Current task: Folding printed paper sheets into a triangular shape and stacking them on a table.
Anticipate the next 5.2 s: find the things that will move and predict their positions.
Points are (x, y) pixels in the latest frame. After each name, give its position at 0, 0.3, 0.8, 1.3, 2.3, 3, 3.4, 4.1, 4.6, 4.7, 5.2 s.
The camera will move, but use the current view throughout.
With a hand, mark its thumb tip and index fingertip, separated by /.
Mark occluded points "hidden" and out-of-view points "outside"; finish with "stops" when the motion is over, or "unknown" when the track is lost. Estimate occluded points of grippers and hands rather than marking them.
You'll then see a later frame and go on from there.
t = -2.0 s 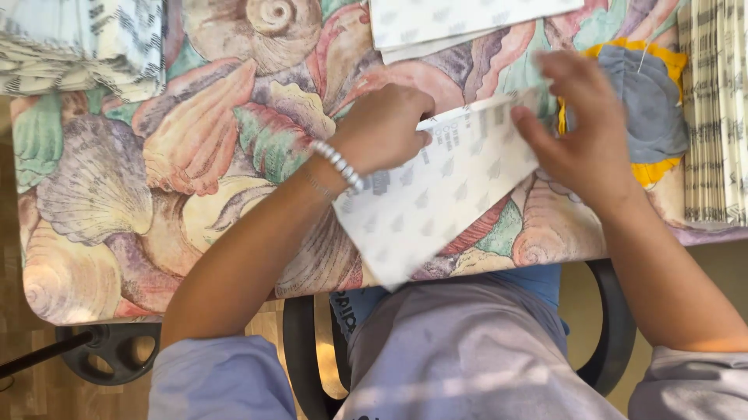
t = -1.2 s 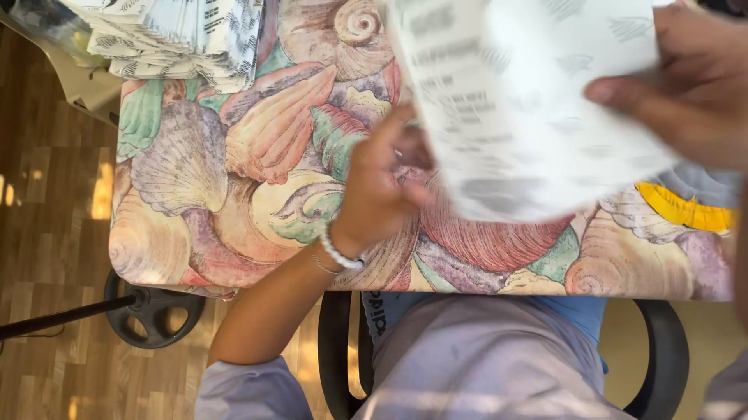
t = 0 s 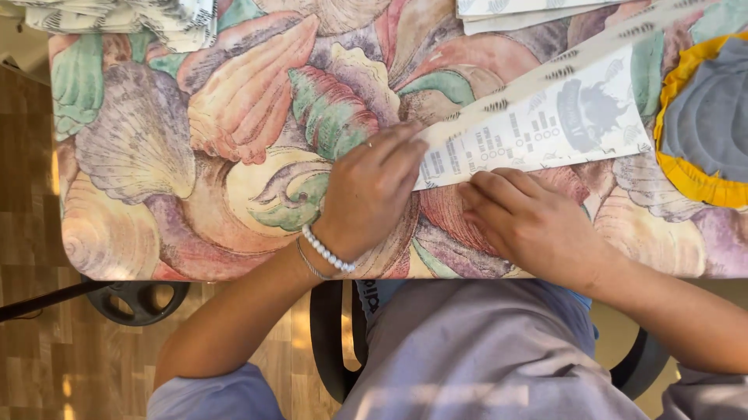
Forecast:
left hand: (421, 157)/(425, 143) (430, 189)/(429, 182) (422, 185)/(428, 177) (416, 186)/(423, 180) (406, 186)/(420, 180) (413, 189)/(422, 177) (415, 190)/(423, 182) (404, 189)/(461, 155) (442, 183)/(464, 176) (448, 181)/(467, 172) (443, 176)/(467, 167)
right hand: (466, 216)/(462, 189) (468, 222)/(461, 190) (485, 183)/(473, 173) (533, 176)/(517, 166) (587, 169)/(583, 154) (598, 166)/(579, 154) (576, 170)/(577, 158) (631, 78)/(605, 59) (586, 158)/(568, 151) (607, 152)/(586, 146) (593, 161)/(592, 147)

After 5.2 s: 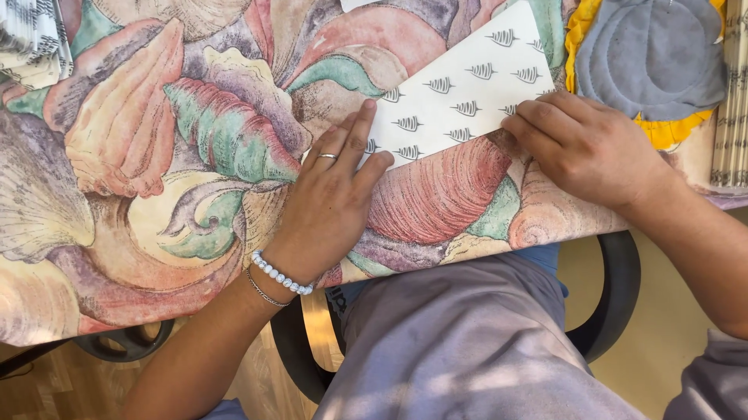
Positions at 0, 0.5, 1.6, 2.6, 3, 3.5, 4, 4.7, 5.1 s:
printed white paper sheet: (450, 99) (456, 76) (439, 114) outside outside stops
left hand: (361, 178)/(384, 163) (370, 180)/(398, 140) (348, 146)/(337, 122) outside outside outside outside outside outside
right hand: (513, 133)/(510, 119) (399, 148)/(389, 97) (516, 126)/(494, 129) outside outside outside outside outside outside

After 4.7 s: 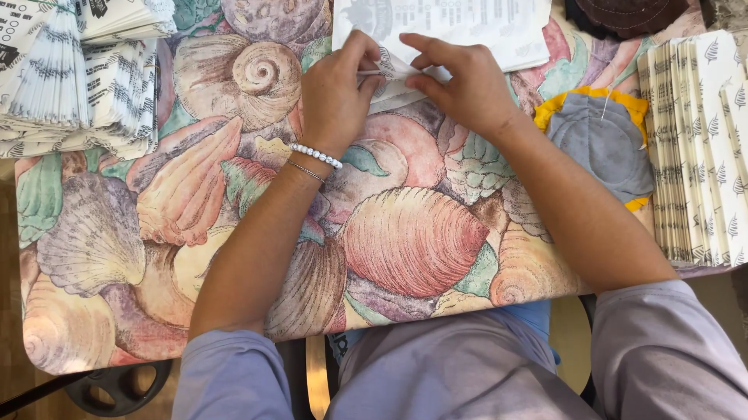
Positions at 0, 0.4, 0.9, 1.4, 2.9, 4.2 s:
printed white paper sheet: (444, 26) (423, 38) (373, 134) (389, 135) (373, 190) (354, 107)
printed white paper sheet: hidden hidden (342, 71) hidden hidden (489, 45)
left hand: (384, 80)/(375, 60) (289, 34)/(336, 65) (302, 150)/(300, 136) (317, 154)/(309, 141) (307, 170)/(311, 159) (286, 135)/(288, 115)
right hand: (408, 80)/(404, 34) (403, 92)/(397, 97) (446, 110)/(545, 8) (465, 104)/(494, 36) unknown

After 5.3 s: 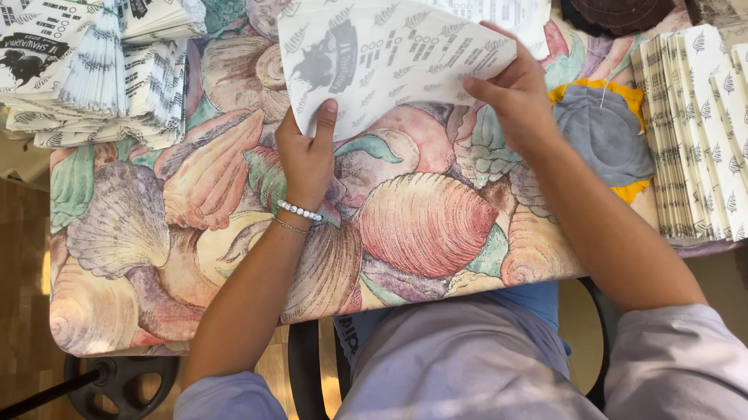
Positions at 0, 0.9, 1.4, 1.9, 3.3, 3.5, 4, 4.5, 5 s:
printed white paper sheet: (392, 61) (378, 56) (371, 56) (389, 67) (414, 217) (423, 217) (419, 215) stops
small cream-colored container: hidden hidden (491, 24) hidden (456, 40) (456, 40) (456, 40) (456, 40) hidden
left hand: (330, 103)/(326, 93) (314, 91)/(317, 96) (307, 97)/(312, 106) (312, 99)/(316, 102) (342, 178)/(341, 161) (347, 167)/(342, 179) (334, 179)/(341, 175) (337, 186)/(337, 184) (334, 168)/(338, 161)

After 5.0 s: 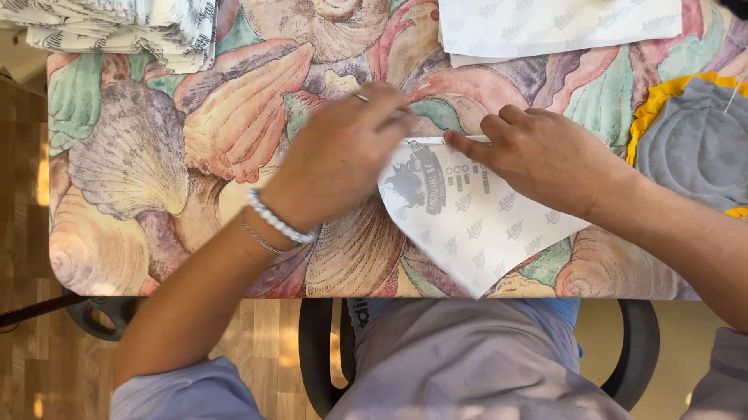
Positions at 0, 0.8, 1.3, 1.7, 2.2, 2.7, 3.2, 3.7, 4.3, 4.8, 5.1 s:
printed white paper sheet: (479, 204) (491, 204) (486, 209) (485, 210) (481, 208) (476, 212) (475, 210) (479, 203) (480, 204) (603, 154) (544, 69)
left hand: (400, 131)/(406, 124) (424, 178)/(440, 133) (427, 183)/(451, 132) (431, 180)/(452, 137) (428, 180)/(460, 137) (435, 175)/(454, 133) (451, 180)/(453, 136) (451, 183)/(447, 134) (488, 174)/(475, 137) (524, 153)/(510, 142) (468, 125)/(460, 108)
right hand: (508, 144)/(451, 135) (579, 131)/(516, 122) (578, 148)/(511, 136) (564, 152)/(495, 138) (599, 150)/(581, 145) (514, 155)/(500, 146) (504, 155)/(494, 146) (587, 164)/(563, 137) (593, 158)/(571, 131) (698, 160)/(738, 67) (589, 117)/(610, 62)

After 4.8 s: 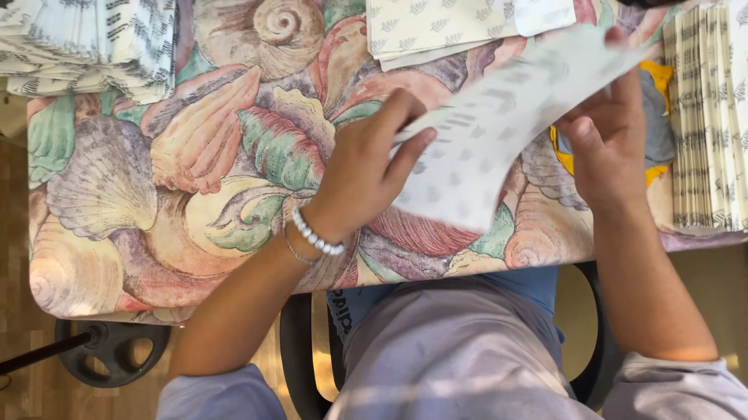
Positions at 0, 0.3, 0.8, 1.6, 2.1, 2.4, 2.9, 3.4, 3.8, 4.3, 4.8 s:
printed white paper sheet: (497, 128) (431, 62) (486, 187) (438, 167) (454, 172) stops
left hand: (426, 134)/(416, 127) (371, 114)/(368, 103) (325, 189)/(314, 123) (336, 187)/(345, 178) (362, 232)/(365, 220) (363, 231)/(365, 220) (351, 240)/(364, 222) (366, 236)/(370, 223) (365, 241)/(376, 224) (372, 242)/(384, 221) (378, 242)/(394, 218)
right hand: (574, 123)/(595, 44) (484, 99)/(491, 52) (476, 127)/(455, 127) (401, 241)/(382, 225) (401, 234)/(395, 230) (406, 219)/(402, 217) (457, 213)/(442, 206) (488, 214)/(474, 203) (490, 208)/(478, 203) (496, 206)/(480, 198) (478, 208)/(471, 202)

